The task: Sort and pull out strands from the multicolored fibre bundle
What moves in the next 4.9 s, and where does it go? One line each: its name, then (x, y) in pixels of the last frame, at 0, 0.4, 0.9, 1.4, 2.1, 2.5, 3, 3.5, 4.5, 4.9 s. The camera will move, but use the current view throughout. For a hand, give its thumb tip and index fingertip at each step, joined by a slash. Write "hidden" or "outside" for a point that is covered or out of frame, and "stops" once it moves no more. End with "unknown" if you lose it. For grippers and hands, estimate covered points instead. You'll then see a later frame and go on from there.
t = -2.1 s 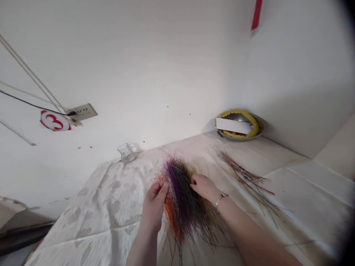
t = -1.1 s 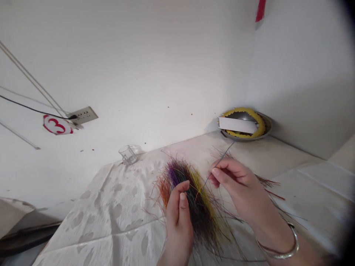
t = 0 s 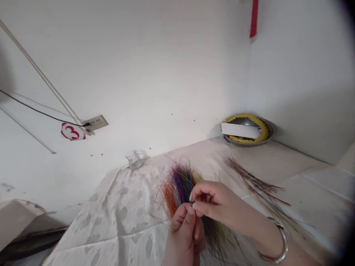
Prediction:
orange fibre strand: (192, 205) (190, 203) (184, 198) (193, 208) hidden hidden hidden (184, 188) (187, 206) (196, 209)
blue-grey fibre strand: hidden hidden (155, 189) (171, 189) (196, 189) (193, 182) (193, 182) (209, 168) hidden hidden
left hand: (193, 207)/(198, 220) (178, 209)/(183, 218) (162, 209)/(167, 216) (188, 221)/(195, 228) (195, 216)/(203, 220) (196, 213)/(205, 219) (196, 207)/(198, 215) (160, 196)/(162, 193) (188, 215)/(188, 217) (200, 220)/(195, 230)
right hand: (196, 199)/(196, 203) (200, 184)/(198, 199) (212, 169)/(208, 179) (221, 163)/(214, 166) (197, 191)/(193, 197) (194, 196)/(193, 200) (191, 199)/(195, 207) (205, 180)/(208, 190) (186, 201)/(180, 202) (193, 190)/(189, 199)

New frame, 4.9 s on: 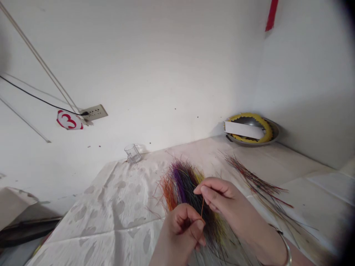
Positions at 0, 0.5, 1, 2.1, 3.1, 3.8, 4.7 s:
orange fibre strand: (202, 207) (227, 158) (235, 174) (244, 155) (214, 204) (204, 200) (179, 211)
left hand: (207, 219)/(200, 229) (221, 244)/(217, 247) outside outside (209, 228)/(215, 236) (202, 238)/(213, 242) (180, 226)/(186, 233)
right hand: (199, 187)/(195, 196) (227, 162)/(222, 167) (245, 153)/(243, 159) (236, 162)/(235, 169) (220, 167)/(215, 175) (204, 180)/(201, 190) (196, 193)/(196, 196)

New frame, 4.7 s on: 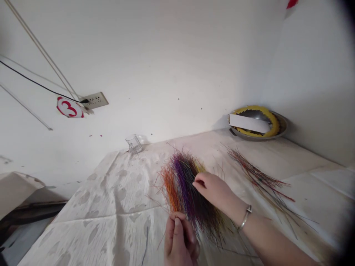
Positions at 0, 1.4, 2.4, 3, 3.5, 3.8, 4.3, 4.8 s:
orange fibre strand: (179, 199) (188, 193) (202, 189) (207, 173) (202, 186) (204, 183) (208, 177) (204, 166)
long dark green fibre strand: hidden (193, 200) (218, 164) (224, 152) (224, 152) (219, 154) (225, 154) (217, 154)
left hand: (179, 213)/(185, 220) (190, 215)/(196, 223) (191, 217)/(198, 224) (191, 212)/(196, 211) (191, 213)/(196, 212) (190, 213)/(194, 211) (189, 215)/(193, 210) (188, 214)/(193, 205)
right hand: (196, 183)/(196, 186) (188, 195)/(191, 198) (200, 173)/(201, 188) (200, 176)/(202, 192) (201, 175)/(202, 186) (199, 180)/(200, 192) (202, 179)/(205, 192) (199, 189)/(203, 202)

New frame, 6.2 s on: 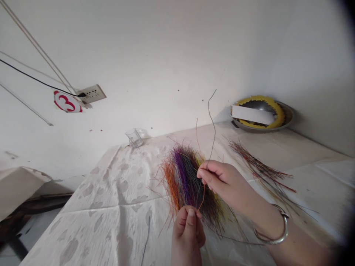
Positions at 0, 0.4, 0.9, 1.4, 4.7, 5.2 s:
orange fibre strand: (202, 170) (201, 170) (201, 174) (206, 176) (224, 213) (224, 206)
left hand: (192, 208)/(199, 220) (195, 207)/(202, 215) (198, 210)/(205, 214) (209, 218)/(215, 221) unknown
right hand: (200, 171)/(201, 182) (198, 172)/(199, 183) (199, 171)/(198, 180) (201, 164)/(200, 175) (217, 190)/(208, 205) (211, 197)/(220, 223)

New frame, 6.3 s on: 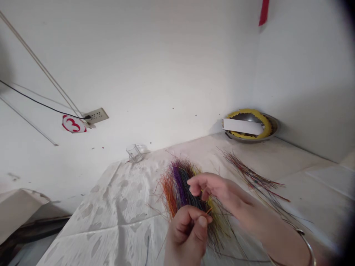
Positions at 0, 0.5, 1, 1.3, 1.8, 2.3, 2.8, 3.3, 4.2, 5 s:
orange fibre strand: (209, 211) (201, 215) (199, 216) (207, 202) (187, 203) (180, 205) (179, 205) (177, 204) (185, 212) (189, 212)
long dark green fibre strand: hidden (202, 213) (200, 215) (208, 199) hidden hidden hidden hidden hidden hidden
yellow fibre strand: hidden hidden hidden hidden hidden (200, 188) (206, 184) (194, 218) (187, 216) (189, 213)
left hand: (200, 217)/(207, 226) (196, 219)/(202, 230) (197, 218)/(205, 230) (205, 216)/(213, 221) (190, 215)/(194, 219) (181, 216)/(187, 222) (181, 216)/(187, 223) (181, 217)/(185, 222) (184, 222)/(191, 229) (189, 226)/(194, 225)
right hand: (210, 193)/(191, 186) (202, 218)/(199, 219) (201, 212)/(203, 220) (208, 188)/(214, 197) (199, 181)/(200, 184) (198, 187)/(199, 185) (204, 171)/(206, 176) (190, 191)/(195, 198) (185, 205)/(187, 208) (186, 198)/(189, 202)

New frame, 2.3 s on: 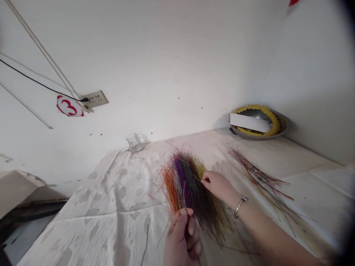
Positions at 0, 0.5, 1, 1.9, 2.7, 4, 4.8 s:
orange fibre strand: (184, 197) (183, 197) (182, 196) (190, 204) (194, 204) (193, 210) (214, 205)
yellow fibre strand: (202, 181) (213, 177) (203, 212) (193, 209) (196, 206) (194, 211) (216, 203)
left hand: (187, 208)/(191, 214) (186, 209)/(191, 215) (187, 210)/(190, 214) (191, 215)/(196, 221) (195, 219)/(199, 217) (196, 217)/(199, 221) (212, 228)/(218, 237)
right hand: (200, 180)/(201, 178) (211, 164)/(213, 169) (200, 184)/(204, 191) (192, 198)/(195, 201) (194, 191)/(197, 195) (190, 196)/(188, 212) (216, 161)/(219, 175)

